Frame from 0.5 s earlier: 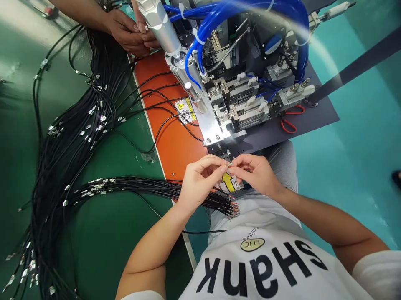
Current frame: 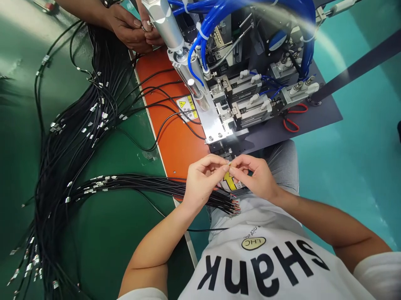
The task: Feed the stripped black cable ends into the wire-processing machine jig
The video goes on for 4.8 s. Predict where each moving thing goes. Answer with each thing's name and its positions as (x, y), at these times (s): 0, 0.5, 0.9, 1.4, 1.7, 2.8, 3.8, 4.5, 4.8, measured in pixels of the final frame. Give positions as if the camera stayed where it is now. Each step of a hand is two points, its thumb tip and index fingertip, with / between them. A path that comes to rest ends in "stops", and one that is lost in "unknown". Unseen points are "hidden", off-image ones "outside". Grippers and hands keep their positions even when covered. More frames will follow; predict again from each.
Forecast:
black cable with stripped end: (226, 165) (224, 165) (223, 164) (222, 165) (222, 166) (224, 168) (223, 160) (180, 165) (180, 166)
left hand: (230, 168)/(228, 166) (228, 167)/(228, 164) (226, 166)/(224, 166) (224, 167)/(224, 164) (223, 167)/(222, 169) (228, 169)/(227, 171) (219, 166)/(225, 161) (213, 161)/(223, 152) (214, 160)/(224, 152)
right hand: (229, 170)/(231, 173) (227, 170)/(230, 173) (227, 170)/(230, 175) (226, 171)/(227, 176) (227, 172)/(228, 177) (231, 168)/(229, 169) (234, 151)/(237, 155) (229, 145)/(232, 150) (230, 145)/(232, 150)

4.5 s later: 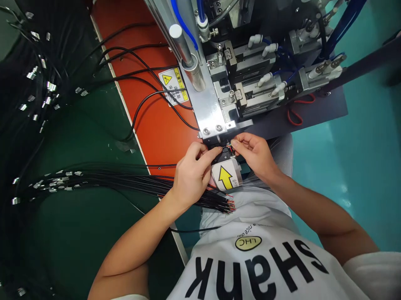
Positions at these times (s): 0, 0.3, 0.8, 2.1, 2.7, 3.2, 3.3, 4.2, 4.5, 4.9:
black cable with stripped end: (164, 166) (164, 166) (165, 166) (163, 164) (162, 164) (159, 162) stops

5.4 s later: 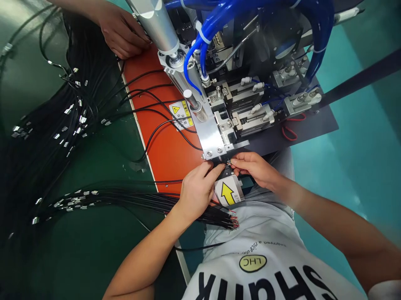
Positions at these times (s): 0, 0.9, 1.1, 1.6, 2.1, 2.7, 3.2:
left hand: (215, 176)/(223, 166) (212, 176)/(224, 166) (212, 176)/(224, 166) (213, 176)/(221, 168) (212, 174)/(217, 168) (211, 176)/(218, 168) (206, 181)/(210, 171)

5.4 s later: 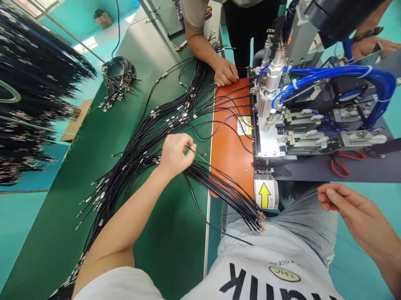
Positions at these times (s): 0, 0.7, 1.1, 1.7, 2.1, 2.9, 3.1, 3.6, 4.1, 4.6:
black cable with stripped end: (199, 155) (250, 174) (271, 186) (274, 185) (275, 184) (274, 182) (275, 181) stops
left hand: (194, 147)/(194, 149) (245, 176)/(244, 169) (269, 190)/(275, 190) (274, 189)/(274, 190) (276, 191)/(276, 190) (278, 183)/(278, 183) stops
right hand: (326, 189)/(318, 189) (285, 192)/(272, 190) (277, 191)/(272, 195) (282, 188)/(280, 189) (283, 189)/(281, 189) (278, 185)/(278, 189) (278, 186)/(278, 189) (279, 185)/(280, 187) (278, 185)/(278, 190) (286, 183)/(283, 184)

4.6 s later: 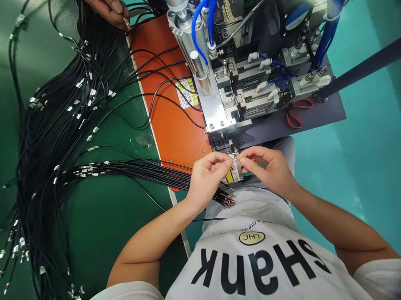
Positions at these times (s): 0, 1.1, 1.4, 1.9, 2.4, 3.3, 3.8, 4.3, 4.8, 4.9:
black cable with stripped end: (231, 159) (231, 159) (230, 159) (174, 160) (175, 150) stops
left hand: (233, 161)/(231, 163) (236, 162)/(232, 163) (236, 163)/(233, 163) (220, 159)/(225, 155) (214, 149)/(220, 144) (212, 152)/(223, 144) stops
right hand: (241, 161)/(238, 161) (239, 160)/(235, 160) (236, 161)/(234, 161) (240, 146)/(240, 150) (232, 138)/(234, 142) (231, 136)/(234, 141) (232, 137)/(234, 142) (236, 141)/(236, 143) (228, 138)/(230, 139) (229, 137)/(230, 139)

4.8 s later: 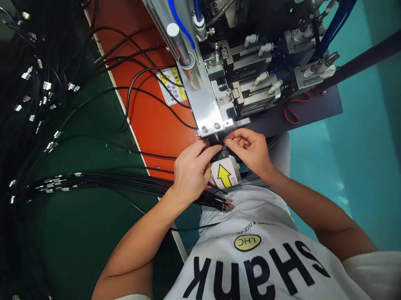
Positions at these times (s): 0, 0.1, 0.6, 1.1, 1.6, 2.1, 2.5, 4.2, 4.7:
black cable with stripped end: (162, 157) (162, 156) (162, 156) (160, 154) (163, 151) (163, 150) (148, 117) (124, 103) (124, 103)
black cable with stripped end: hidden hidden hidden hidden hidden hidden hidden (52, 201) (205, 244)
left hand: (209, 156)/(221, 148) (208, 156)/(221, 148) (210, 156)/(217, 150) (207, 160)/(214, 151) (195, 172)/(205, 152) (193, 173)/(198, 152) (171, 148)/(178, 131) (45, 209)/(48, 210) (182, 241)/(195, 233)
right hand: (225, 141)/(226, 142) (226, 140)/(227, 142) (228, 140)/(230, 144) (228, 138)/(232, 145) (226, 139)/(231, 146) (240, 133)/(234, 143) (255, 144)/(249, 145) (269, 168)/(266, 166) (250, 180)/(249, 183)

